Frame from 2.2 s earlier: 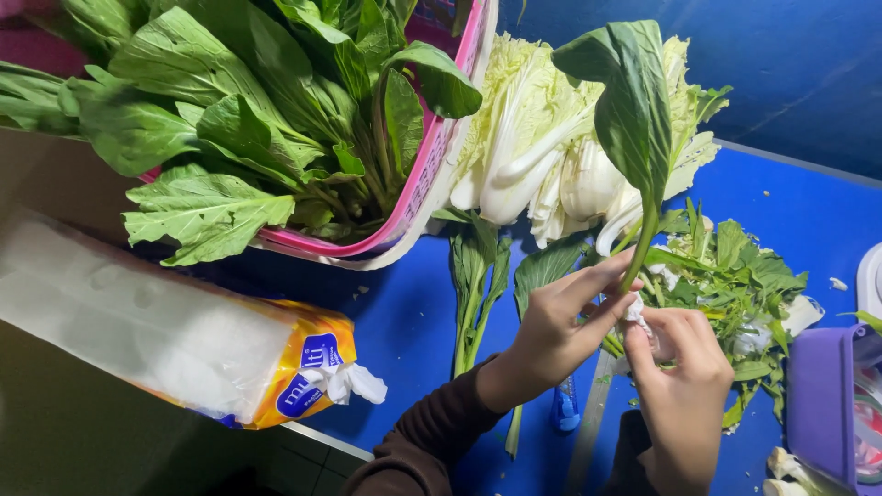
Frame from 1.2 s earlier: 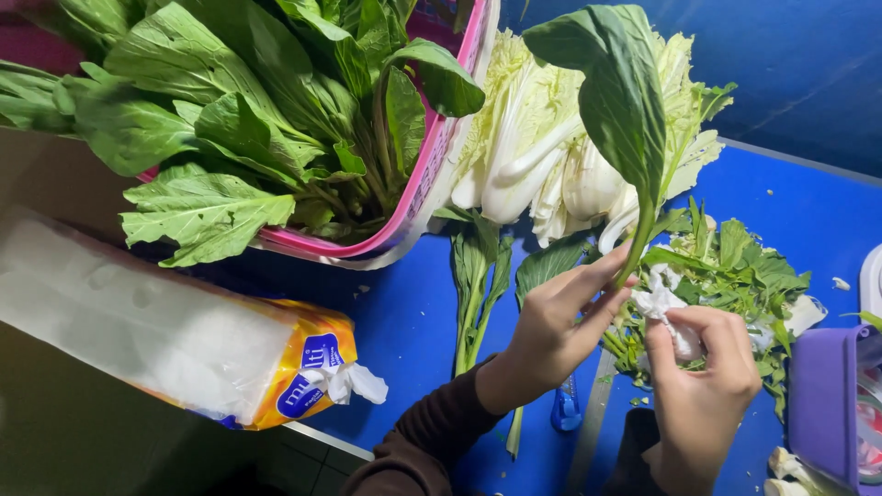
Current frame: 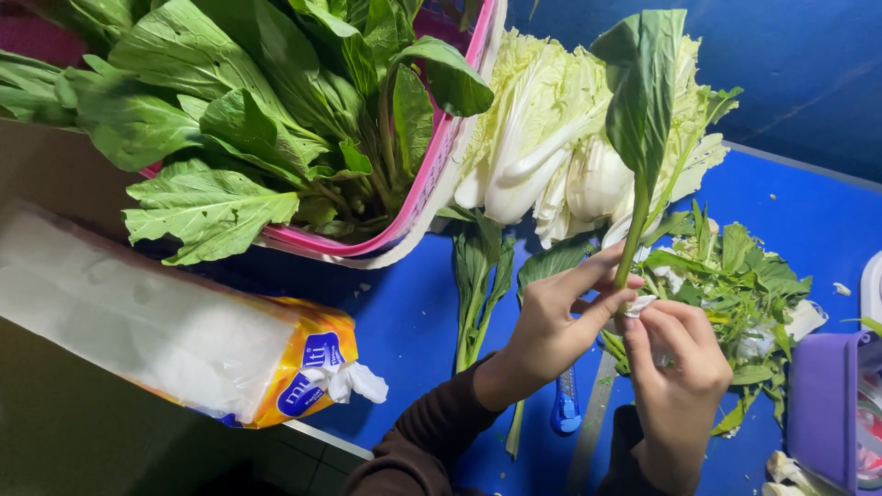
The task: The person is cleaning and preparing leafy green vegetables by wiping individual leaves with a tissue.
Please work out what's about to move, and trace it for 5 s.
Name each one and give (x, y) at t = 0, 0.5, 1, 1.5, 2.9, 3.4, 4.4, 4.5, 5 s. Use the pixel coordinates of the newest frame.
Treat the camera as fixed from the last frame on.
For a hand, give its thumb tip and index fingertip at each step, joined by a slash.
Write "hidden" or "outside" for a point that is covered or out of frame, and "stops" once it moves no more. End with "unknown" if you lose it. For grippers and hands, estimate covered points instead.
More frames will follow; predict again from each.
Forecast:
long-stemmed green leaf: (645, 176) (641, 188) (632, 195) (649, 191) (659, 180) (693, 179) (606, 180) (593, 182) (645, 173)
crumpled white tissue: (644, 311) (660, 318) (652, 331) (634, 318) (628, 333) (652, 330) (665, 333) (674, 345) (659, 358)
left hand: (631, 298)/(633, 252) (625, 290)/(629, 236) (629, 300)/(629, 240) (628, 290)/(633, 241) (632, 292)/(633, 244) (653, 330)/(653, 302) (637, 320)/(643, 300) (633, 316)/(632, 308) (610, 314)/(618, 325)
right hand: (630, 313)/(633, 314) (666, 322)/(680, 307) (644, 334)/(661, 323) (625, 327)/(620, 323) (623, 335)/(629, 330) (652, 329)/(656, 323) (653, 326)/(655, 323) (649, 327)/(697, 309) (631, 317)/(641, 311)

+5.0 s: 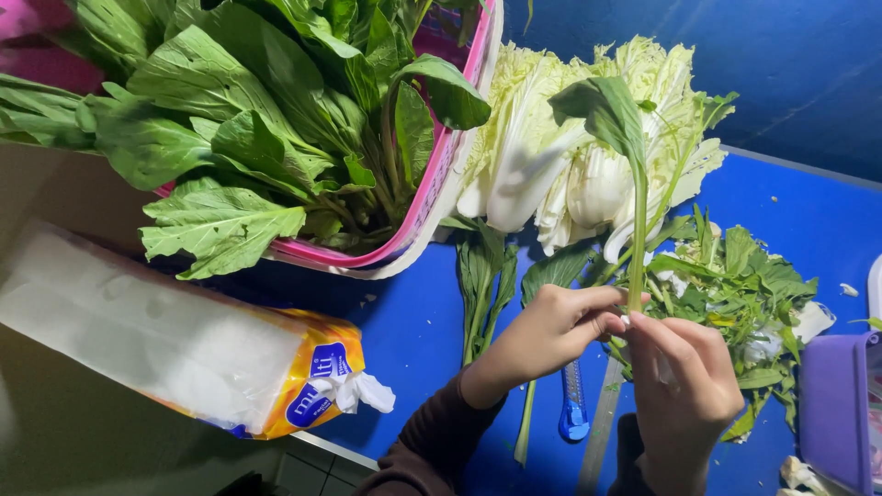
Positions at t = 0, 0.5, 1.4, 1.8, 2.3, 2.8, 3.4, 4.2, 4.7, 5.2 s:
long-stemmed green leaf: (639, 179) (631, 192) (622, 175) (630, 175) (633, 175) (647, 183) (653, 181) (554, 324) (563, 344) (541, 359)
crumpled white tissue: (659, 361) (663, 358) (649, 356) (647, 348) (648, 350) (660, 355) (663, 360) (641, 432) (574, 429) (563, 437)
left hand: (610, 319)/(618, 329) (632, 322)/(649, 316) (619, 294)/(630, 290) (625, 306)/(638, 295) (623, 309)/(639, 299) (631, 314)/(647, 302) (622, 311)/(646, 302) (541, 427)/(544, 397) (539, 456)/(554, 415) (551, 342)/(540, 333)
right hand: (631, 321)/(640, 314) (638, 326)/(655, 325) (637, 331)/(643, 329) (634, 319)/(638, 326) (630, 320)/(638, 324) (654, 328)/(657, 337) (649, 326)/(653, 336) (647, 402)/(646, 404) (563, 394)/(571, 361) (546, 408)/(554, 371)

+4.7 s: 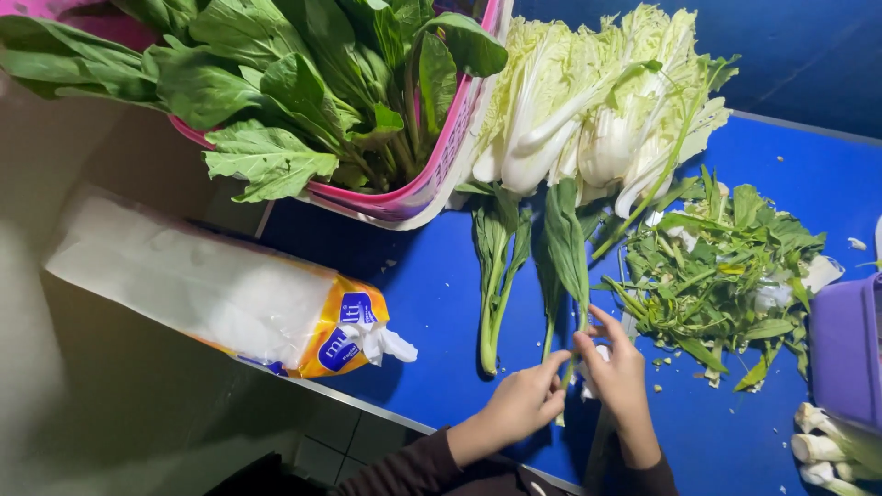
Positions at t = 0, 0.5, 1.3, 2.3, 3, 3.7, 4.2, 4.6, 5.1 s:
long-stemmed green leaf: (580, 289) (560, 297) (614, 238) (635, 232) (637, 270) (619, 265) (628, 265) (626, 265) (624, 250)
crumpled white tissue: (593, 369) (583, 374) (648, 273) (666, 297) (682, 326) (666, 323) (670, 312) (667, 305) (657, 307)
left hand: (559, 394)/(573, 357) (570, 279)/(559, 273) (613, 218)/(604, 218) (639, 258)/(611, 272) (613, 239)/(614, 219) (599, 222)/(593, 201) (605, 231)/(597, 200) (605, 229)/(594, 199) (607, 227)/(600, 206)
right hand: (581, 336)/(589, 308) (565, 347)/(572, 314) (632, 236)/(654, 211) (649, 265)/(672, 250) (675, 261)/(648, 222) (685, 257)/(660, 237) (706, 248)/(655, 236) (686, 247)/(716, 242) (626, 273)/(628, 259)

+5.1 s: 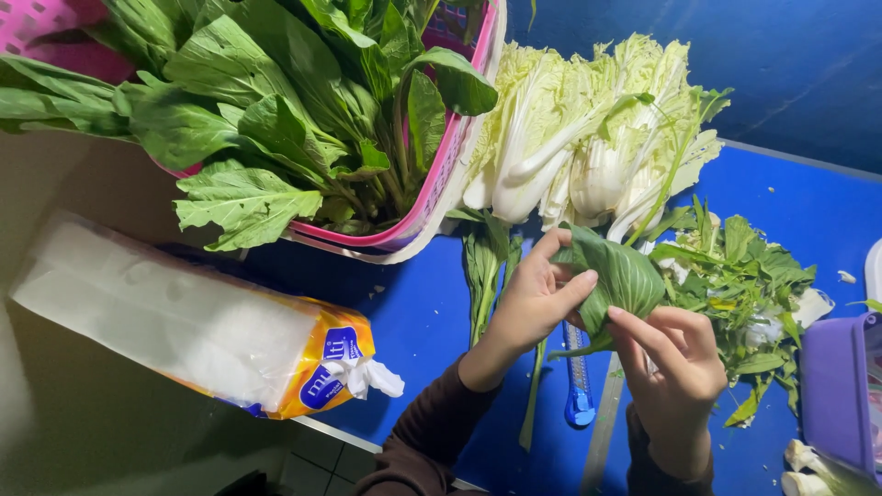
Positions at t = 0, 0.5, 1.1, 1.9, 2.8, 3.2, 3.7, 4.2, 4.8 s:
long-stemmed green leaf: (613, 300) (612, 308) (615, 300) (613, 304) (628, 312) (627, 312) (614, 307) (638, 323) (631, 322)
crumpled white tissue: (648, 362) (669, 360) (649, 366) (668, 363) (662, 384) (667, 382) (639, 382) (660, 379) (672, 367)
left hand: (596, 275)/(589, 252) (591, 273)/(580, 251) (596, 276)/(594, 256) (585, 271)/(586, 256) (580, 292)/(604, 260) (576, 296)/(604, 263) (592, 297)/(587, 209) (614, 319)/(644, 284) (608, 317)/(634, 281)
right hand: (616, 324)/(617, 311) (679, 329)/(670, 321) (614, 331)/(610, 320) (685, 323)/(679, 309) (682, 316)/(674, 300) (699, 312)/(693, 341) (639, 326)/(633, 331) (681, 313)/(664, 289) (707, 311)/(717, 319)

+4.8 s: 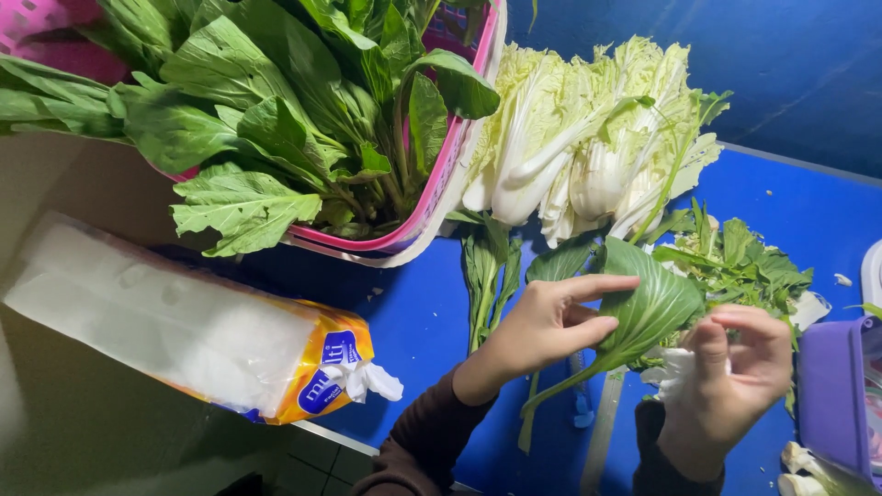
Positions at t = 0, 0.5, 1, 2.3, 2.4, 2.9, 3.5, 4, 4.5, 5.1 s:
long-stemmed green leaf: (634, 328) (644, 298) (607, 266) (604, 264) (600, 264) (594, 264) (690, 263) (698, 261) (633, 217) (647, 201)
crumpled white tissue: (675, 373) (669, 360) (684, 382) (621, 387) (620, 387) (637, 389) (660, 371) (674, 357) (682, 356) (667, 320)
left hand: (612, 323)/(638, 287) (618, 324)/(648, 279) (553, 269)/(556, 229) (601, 280)/(594, 256) (588, 266)/(585, 261) (573, 254)/(586, 276) (629, 338)/(620, 343) (658, 359)/(657, 349) (637, 314)/(642, 275) (637, 326)/(641, 289)
right hand: (711, 318)/(720, 325) (637, 317)/(645, 305) (774, 360)/(709, 372) (598, 337)/(593, 334) (596, 337)/(592, 334) (615, 330)/(600, 306) (673, 297)/(664, 280) (722, 301)/(687, 272) (703, 361)/(734, 330) (654, 318)/(677, 311)

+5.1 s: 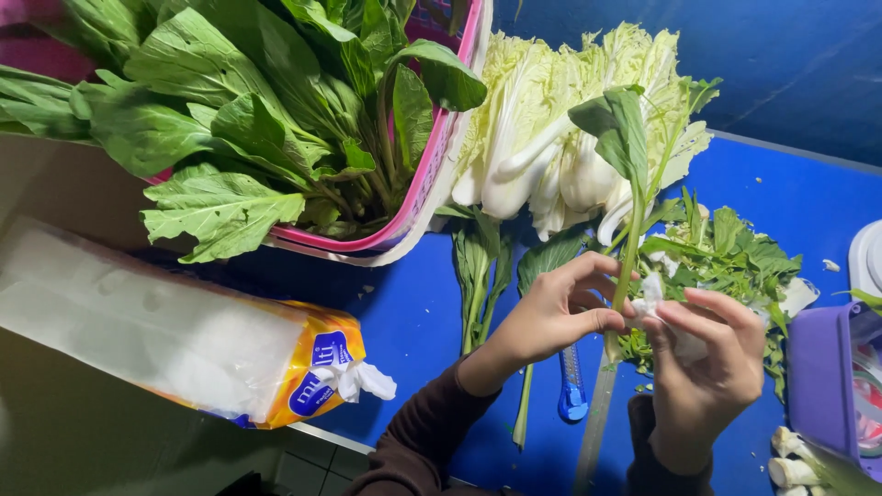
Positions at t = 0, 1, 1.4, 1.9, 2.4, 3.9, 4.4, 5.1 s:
long-stemmed green leaf: (638, 193) (657, 198) (631, 187) (561, 168) (638, 247) (533, 317) stops
crumpled white tissue: (659, 314) (664, 341) (634, 300) (613, 304) (701, 332) (540, 364) (525, 363) (518, 377)
small bunch of green stalks: (478, 284) (478, 284) (478, 284) (478, 284) (478, 284) (478, 284) (483, 310) (489, 321)
left hand: (629, 321)/(633, 282) (633, 325)/(635, 283) (613, 309)/(615, 270) (599, 280)/(590, 246) (602, 362)/(614, 335) (500, 284)/(497, 275) (489, 289)/(487, 265) (490, 339)/(450, 296)
right hand: (645, 312)/(669, 305) (636, 313)/(640, 296) (621, 328)/(617, 311) (610, 336)/(598, 316) (710, 343)/(710, 327) (528, 345)/(536, 311) (506, 351)/(506, 331) (494, 365)/(500, 329)

